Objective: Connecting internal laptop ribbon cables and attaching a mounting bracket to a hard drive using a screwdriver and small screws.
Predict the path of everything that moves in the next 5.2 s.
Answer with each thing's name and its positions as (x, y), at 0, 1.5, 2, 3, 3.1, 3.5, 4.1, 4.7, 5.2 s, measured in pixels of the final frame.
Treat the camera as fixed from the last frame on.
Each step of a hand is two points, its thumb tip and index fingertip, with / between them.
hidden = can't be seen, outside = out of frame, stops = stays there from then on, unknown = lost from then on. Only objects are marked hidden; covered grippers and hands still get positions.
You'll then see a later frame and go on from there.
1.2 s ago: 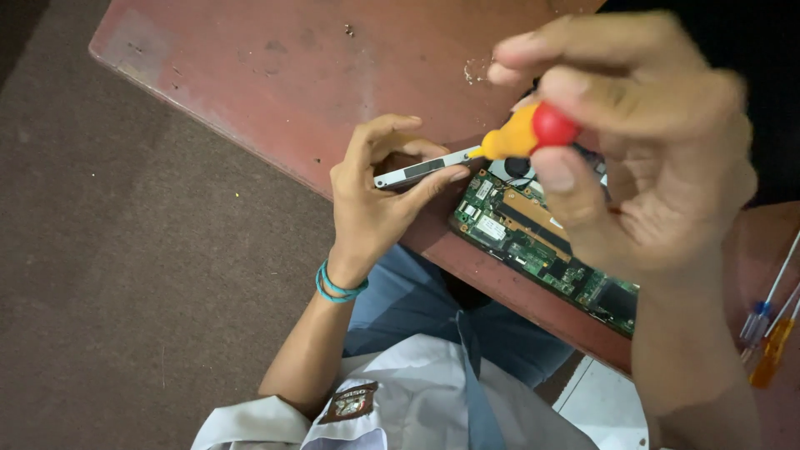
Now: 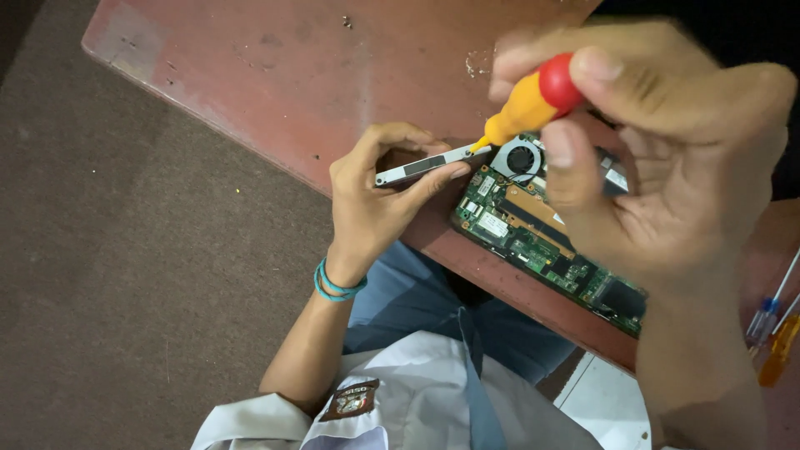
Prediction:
yellow screwdriver with red cap: (522, 110) (520, 110) (509, 105) stops
left hand: (465, 173)/(427, 141) (467, 186)/(433, 160) (441, 167)/(429, 139) (340, 26)/(344, 33) (342, 25)/(342, 35) (337, 29)/(346, 26) (346, 34)/(344, 34) (337, 74)/(333, 81) (402, 186)/(379, 169)
right hand: (557, 110)/(569, 70) (459, 129)/(510, 97) (479, 178)/(467, 127) (476, 162)/(473, 141) (477, 162)/(473, 141) (477, 162)/(473, 140) (477, 162)/(475, 143) (476, 162)/(477, 143) (477, 168)/(466, 144)

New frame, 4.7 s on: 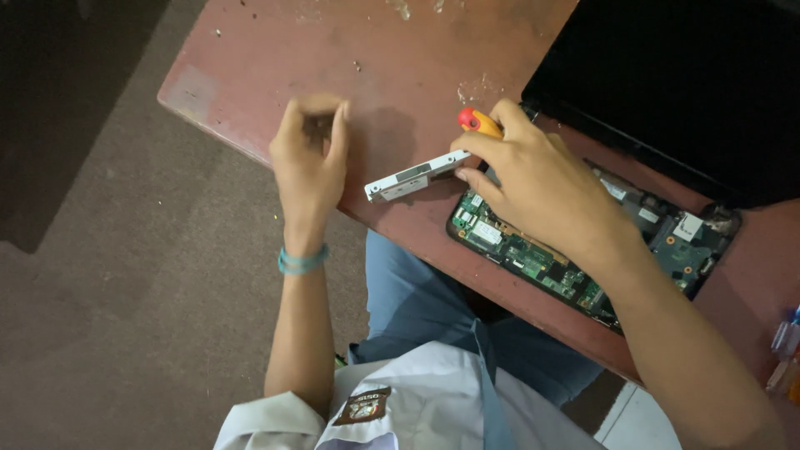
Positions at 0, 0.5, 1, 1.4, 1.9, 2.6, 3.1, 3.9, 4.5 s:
yellow screwdriver with red cap: (482, 125) (481, 126) (498, 124) (470, 128) (465, 129) (459, 131) (453, 124) (382, 120) (393, 143)
silver hard drive with mounting bracket: (416, 176) (418, 179) (405, 182) (405, 183) (407, 183) (404, 183) (383, 192) (372, 190) (366, 190)
left hand: (342, 107)/(339, 113) (392, 194)/(370, 179) (391, 194)/(368, 186) (392, 196)/(367, 186) (395, 195)/(367, 186) (403, 200)/(373, 178) (396, 209)/(370, 189) (361, 190)/(371, 194) (360, 186)/(367, 189)
right hand: (462, 174)/(464, 158) (462, 179)/(454, 159) (484, 123)/(484, 109) (463, 130)/(485, 95) (456, 126)/(479, 95) (451, 137)/(473, 98) (455, 124)/(476, 100) (349, 148)/(379, 118) (352, 168)/(375, 142)

